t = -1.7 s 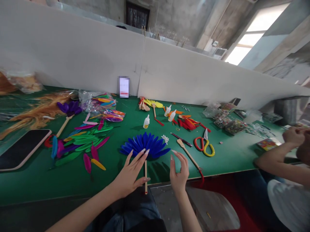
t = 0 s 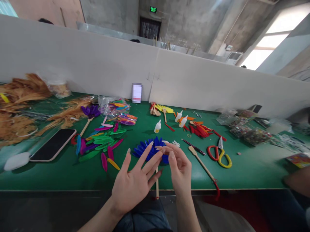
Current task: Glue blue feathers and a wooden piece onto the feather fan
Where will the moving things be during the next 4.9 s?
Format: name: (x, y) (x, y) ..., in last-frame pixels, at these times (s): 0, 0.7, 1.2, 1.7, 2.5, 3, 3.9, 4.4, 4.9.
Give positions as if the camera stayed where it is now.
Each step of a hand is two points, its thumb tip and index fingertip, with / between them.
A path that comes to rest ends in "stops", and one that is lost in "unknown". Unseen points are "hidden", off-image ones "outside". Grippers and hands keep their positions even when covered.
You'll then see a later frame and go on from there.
left hand: (131, 151)/(153, 143) (128, 158)/(152, 147) (129, 152)/(151, 144) (146, 205)/(152, 153) (164, 220)/(163, 163) (158, 216)/(181, 199) (161, 227)/(190, 207) outside/(188, 204) outside/(187, 203)
right hand: (168, 152)/(164, 145) (160, 161)/(160, 166) (159, 165)/(154, 170) (159, 170)/(153, 175) (162, 168)/(155, 169) (168, 167)/(161, 179) (169, 167)/(164, 181) (164, 170)/(166, 182) (162, 179)/(165, 181)

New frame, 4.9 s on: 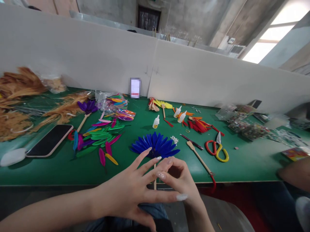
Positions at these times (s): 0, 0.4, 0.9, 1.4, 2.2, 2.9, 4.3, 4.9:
left hand: outside/(183, 197) outside/(183, 201) outside/(182, 200) outside/(189, 207) outside/(193, 207) (159, 218)/(161, 222) unknown
right hand: (158, 174)/(162, 176) (159, 165)/(167, 177) (162, 166)/(161, 176) (159, 161)/(168, 177) (175, 165)/(164, 177) (160, 196)/(156, 196) (156, 199)/(138, 198) (158, 162)/(148, 180)

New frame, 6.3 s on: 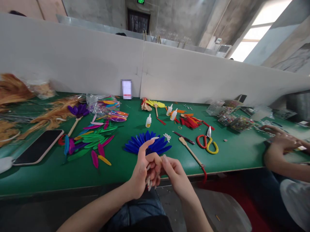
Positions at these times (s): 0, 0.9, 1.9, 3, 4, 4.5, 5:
left hand: (140, 163)/(155, 141) (143, 178)/(150, 145) (103, 230)/(124, 220) (147, 188)/(147, 164) (93, 182)/(95, 177) (88, 182)/(100, 169) (152, 131)/(152, 130)
right hand: (162, 155)/(152, 173) (161, 176)/(153, 194) (181, 213)/(183, 210) (153, 191)/(148, 174) (168, 174)/(162, 176) (161, 173)/(157, 175) (165, 185)/(159, 166)

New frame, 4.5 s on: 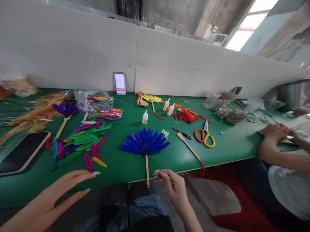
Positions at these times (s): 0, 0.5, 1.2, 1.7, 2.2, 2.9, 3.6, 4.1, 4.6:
left hand: (80, 190)/(93, 175) (149, 129)/(149, 128) (156, 130)/(153, 132) (155, 125)/(154, 127) (122, 137)/(123, 138) (134, 178)/(136, 160) (89, 203)/(85, 215) unknown
right hand: (160, 173)/(156, 175) (165, 187)/(157, 165) (139, 174)/(143, 149) (141, 172)/(143, 149) (152, 167)/(150, 156) (159, 170)/(155, 170) (172, 164)/(168, 171) (163, 132)/(169, 132) (166, 129)/(168, 133)

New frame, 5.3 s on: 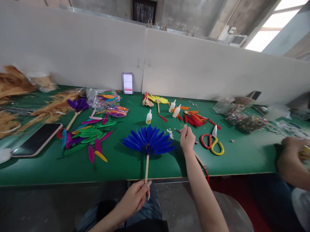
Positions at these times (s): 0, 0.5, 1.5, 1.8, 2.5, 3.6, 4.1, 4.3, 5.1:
blue feather fan with wooden handle: (149, 146) (163, 137) (140, 141) (140, 145) (138, 147) stops
left hand: (151, 180)/(149, 195) (149, 191)/(142, 206) (136, 179)/(134, 193) (138, 180)/(136, 193) (119, 179)/(124, 173) (124, 162)/(124, 168) (112, 168)/(101, 187) (89, 186)/(77, 200) (57, 204)/(56, 206)
right hand: (185, 126)/(181, 132) (163, 167)/(139, 158) (143, 163)/(139, 166) (148, 168)/(143, 171) (153, 168)/(148, 163) (143, 165)/(141, 169) (145, 162)/(144, 167) (157, 155)/(154, 159) (168, 130)/(172, 134)

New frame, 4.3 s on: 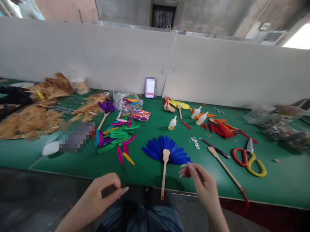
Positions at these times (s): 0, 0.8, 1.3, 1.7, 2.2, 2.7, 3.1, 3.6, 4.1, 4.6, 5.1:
small white bead: hidden hidden (203, 136) (162, 150) (163, 166) (165, 171) (167, 169) (166, 168) stops
left hand: (124, 187)/(114, 199) (93, 198)/(91, 199) (153, 156)/(150, 166) (164, 153)/(155, 197) (160, 166)/outside (164, 169)/outside (162, 165)/outside (166, 167)/outside (166, 167)/outside (165, 167)/outside (164, 169)/outside
right hand: (189, 166)/(184, 169) (193, 138)/(196, 142) (202, 137)/(199, 137) (174, 166)/(165, 156) (178, 187)/(164, 174) (187, 205)/(167, 184) (186, 198)/(167, 178) (176, 184)/(167, 177) (181, 185)/(166, 177) (173, 183)/(169, 187) (174, 181)/(170, 186)

